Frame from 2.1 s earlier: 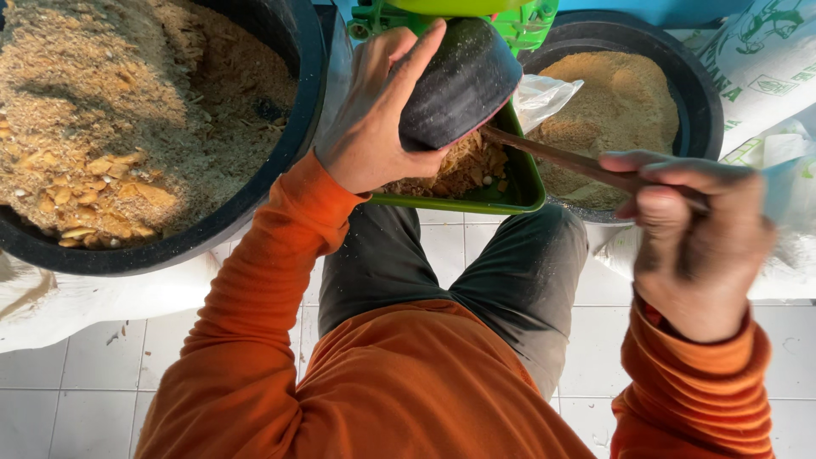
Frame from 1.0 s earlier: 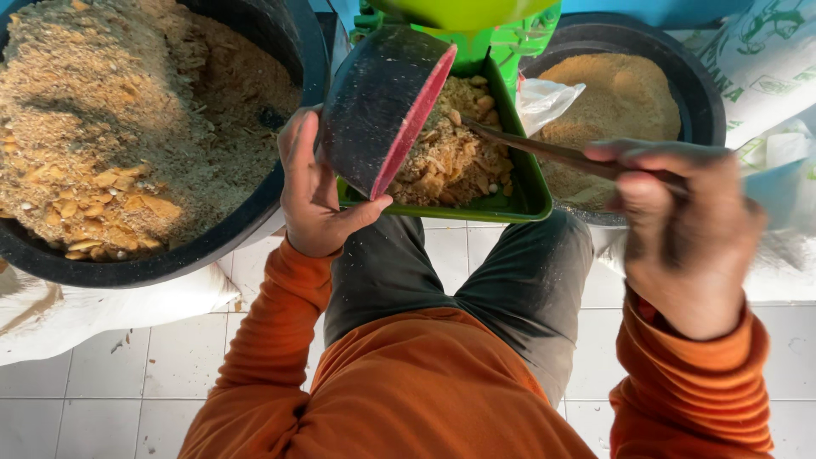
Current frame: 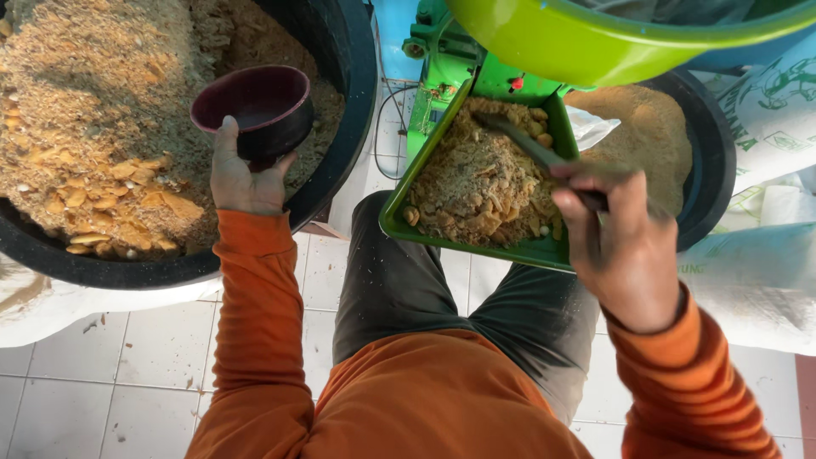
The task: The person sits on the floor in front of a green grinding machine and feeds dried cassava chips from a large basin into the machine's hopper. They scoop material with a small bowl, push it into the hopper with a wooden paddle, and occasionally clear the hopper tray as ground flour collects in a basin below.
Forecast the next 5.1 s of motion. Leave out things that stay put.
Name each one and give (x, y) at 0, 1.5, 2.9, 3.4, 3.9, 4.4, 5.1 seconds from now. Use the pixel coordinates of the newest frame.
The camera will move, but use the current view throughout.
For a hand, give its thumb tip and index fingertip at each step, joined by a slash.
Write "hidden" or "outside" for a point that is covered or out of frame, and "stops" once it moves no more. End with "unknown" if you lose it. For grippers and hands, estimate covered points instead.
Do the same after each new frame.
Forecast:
small black bowl with red interior: (254, 111) (303, 105) stops
long wooden paddle: (542, 156) (605, 174) (626, 228) (611, 212) (572, 185) (549, 170) (554, 195)
left hand: (226, 126)/(225, 112) (479, 163)/(478, 169) (491, 140)/(502, 140) (454, 152)/(469, 150) (445, 150)/(452, 150) (445, 159)/(435, 158) (439, 153)/(442, 154)
right hand: (562, 189)/(602, 175) (643, 211)/(677, 214) (709, 333)/(718, 331) (643, 271)/(662, 263) (584, 240)/(602, 238) (558, 229)/(572, 224) (575, 249)/(591, 246)

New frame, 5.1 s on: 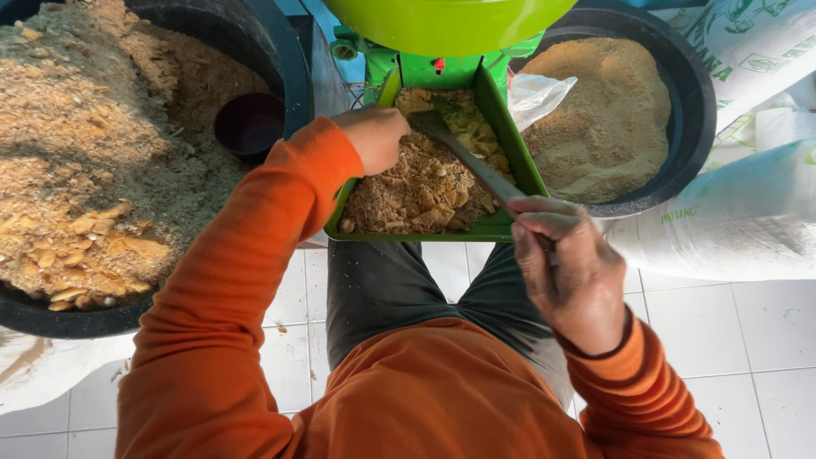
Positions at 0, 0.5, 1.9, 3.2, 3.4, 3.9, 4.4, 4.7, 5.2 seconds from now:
long wooden paddle: (478, 167) (458, 158) (576, 222) (476, 141) (487, 172) (450, 137) (549, 191) (489, 159) (487, 165)
left hand: (386, 146)/(392, 147) (387, 144)/(396, 143) (418, 99)/(422, 102) (420, 200)/(412, 168) (421, 220)/(408, 180) (430, 215)/(424, 173) (462, 219)/(458, 189) (444, 206)/(439, 185) (443, 208)/(439, 187)
right hand: (510, 218)/(523, 212) (477, 221)/(487, 213) (639, 300)/(667, 303) (497, 205)/(500, 190) (543, 236)/(547, 224) (466, 204)/(462, 186) (628, 260)/(636, 234) (529, 214)/(537, 203) (527, 220)/(540, 219)

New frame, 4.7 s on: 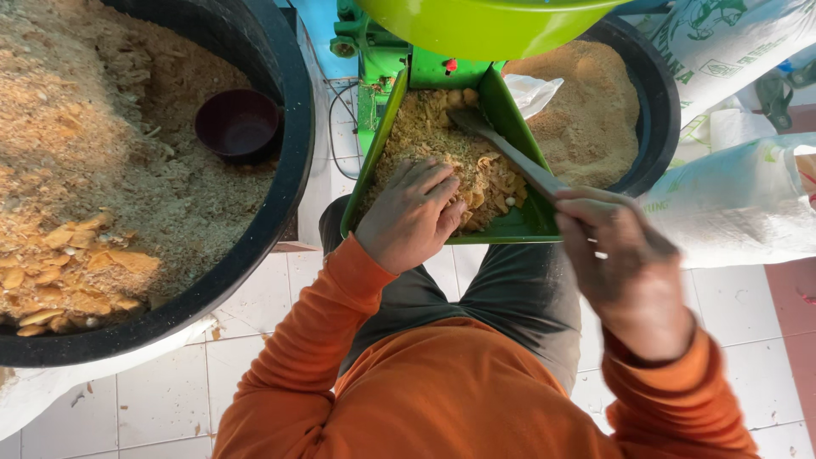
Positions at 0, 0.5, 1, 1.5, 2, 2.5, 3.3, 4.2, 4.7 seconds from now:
long wooden paddle: (520, 161) (517, 167) (503, 160) (486, 170) (488, 154) (528, 153) (525, 159) (524, 166) (498, 142)
right hand: (559, 214)/(570, 203) (556, 219)/(574, 218) (540, 227)/(556, 230) (520, 229)/(537, 223) (519, 214)/(528, 208) (563, 207)/(574, 201) (558, 220)/(574, 219) (565, 238)/(568, 221) (511, 199)/(509, 173)

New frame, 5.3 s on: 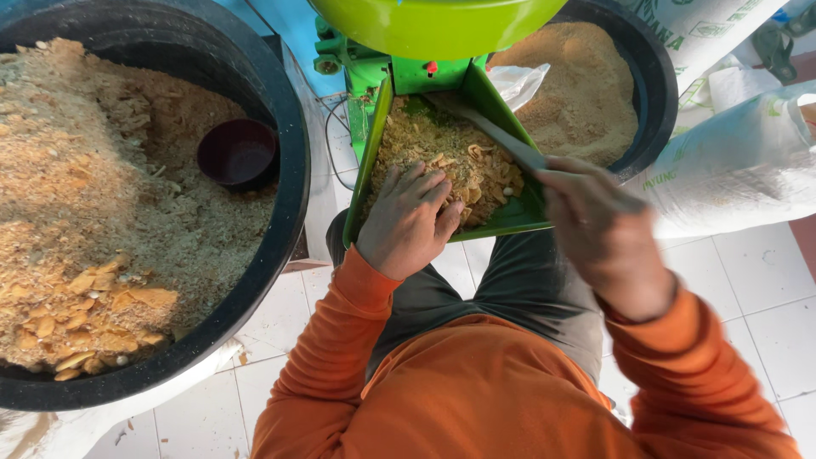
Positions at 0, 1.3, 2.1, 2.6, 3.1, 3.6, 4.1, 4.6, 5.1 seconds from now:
long wooden paddle: (497, 134) (495, 156) (523, 145) (500, 169) (472, 135) (595, 176) (507, 145) (522, 168) (487, 141)
left hand: (459, 208)/(446, 191) (384, 144)/(380, 146) (395, 131)/(399, 129) (401, 196)/(392, 177) (408, 202)/(398, 178) (423, 162)/(435, 154) (400, 111)/(411, 97) (404, 132)/(412, 129) (411, 139)/(411, 141)
right hand: (553, 195)/(553, 177) (531, 202)/(535, 186) (560, 213)/(567, 197) (548, 227)/(551, 205) (487, 190)/(481, 169) (685, 211)/(671, 183) (527, 195)/(527, 182) (563, 222)/(564, 210) (510, 195)/(507, 179)

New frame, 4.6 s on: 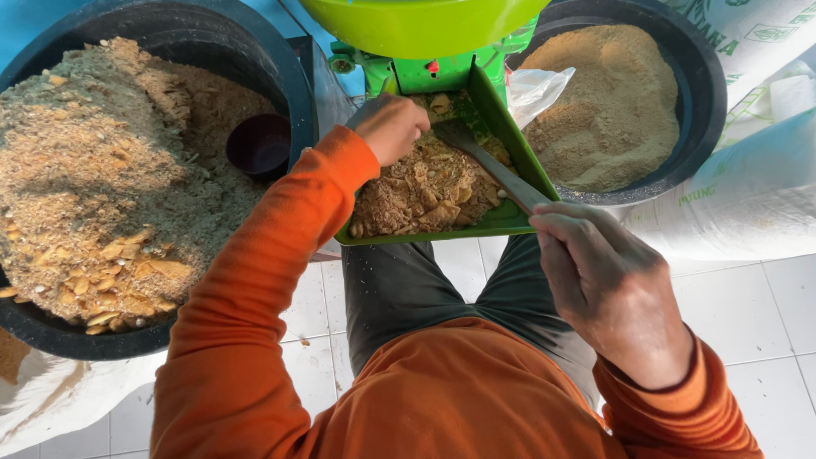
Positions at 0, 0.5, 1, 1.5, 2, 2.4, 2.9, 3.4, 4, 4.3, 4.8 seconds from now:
long wooden paddle: (497, 170) (474, 142) (510, 170) (514, 156) (503, 146) (437, 153) (496, 138) (592, 188) (489, 145) (490, 148) (439, 159)
left hand: (414, 131)/(422, 129) (419, 139)/(418, 140) (396, 116)/(402, 114) (396, 142)/(401, 128) (417, 202)/(408, 178) (422, 205)/(409, 176) (425, 210)/(424, 189) (452, 170)/(435, 169) (424, 195)/(414, 170) (417, 195)/(402, 182) (417, 195)/(403, 178)
right hand: (538, 226)/(537, 214) (497, 198)/(492, 180) (552, 230)/(545, 209) (572, 226)/(569, 205) (565, 201)/(566, 184) (482, 201)/(482, 189) (576, 200)/(574, 185) (698, 245)/(693, 230) (520, 196)/(519, 183) (553, 206)/(548, 190) (485, 217)/(482, 208)

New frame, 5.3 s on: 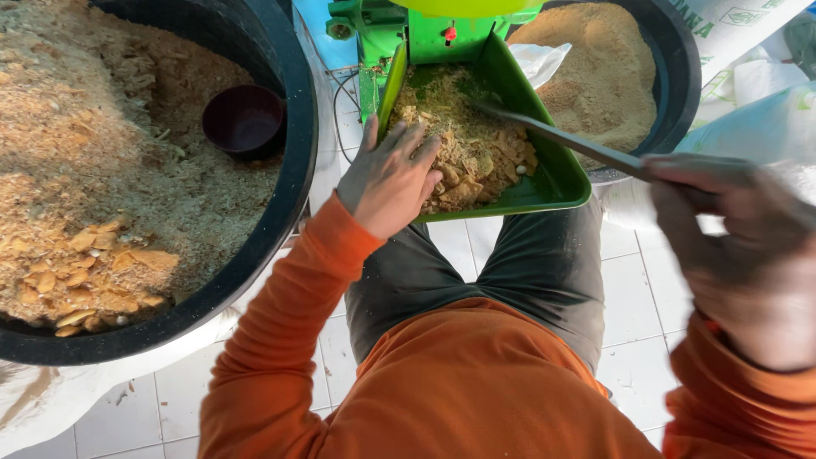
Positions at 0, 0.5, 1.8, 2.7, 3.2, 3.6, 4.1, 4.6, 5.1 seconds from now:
long wooden paddle: (574, 143) (587, 145) (515, 138) (519, 131) (556, 125) (572, 135) (596, 158) (591, 146) (551, 128)
left hand: (437, 175)/(434, 140) (475, 187)/(468, 178) (411, 113)/(414, 76) (403, 139)/(411, 128) (398, 144)/(420, 136) (400, 125)/(407, 129) (413, 119)/(427, 114) (424, 118)/(433, 117) (415, 117)/(424, 112)
right hand: (659, 197)/(663, 182) (669, 206)/(678, 194) (567, 190)/(571, 183) (558, 190)/(557, 177) (605, 175)/(606, 160) (628, 181)/(630, 168) (671, 210)/(674, 192) (660, 196)/(662, 176) (589, 170)/(589, 154)

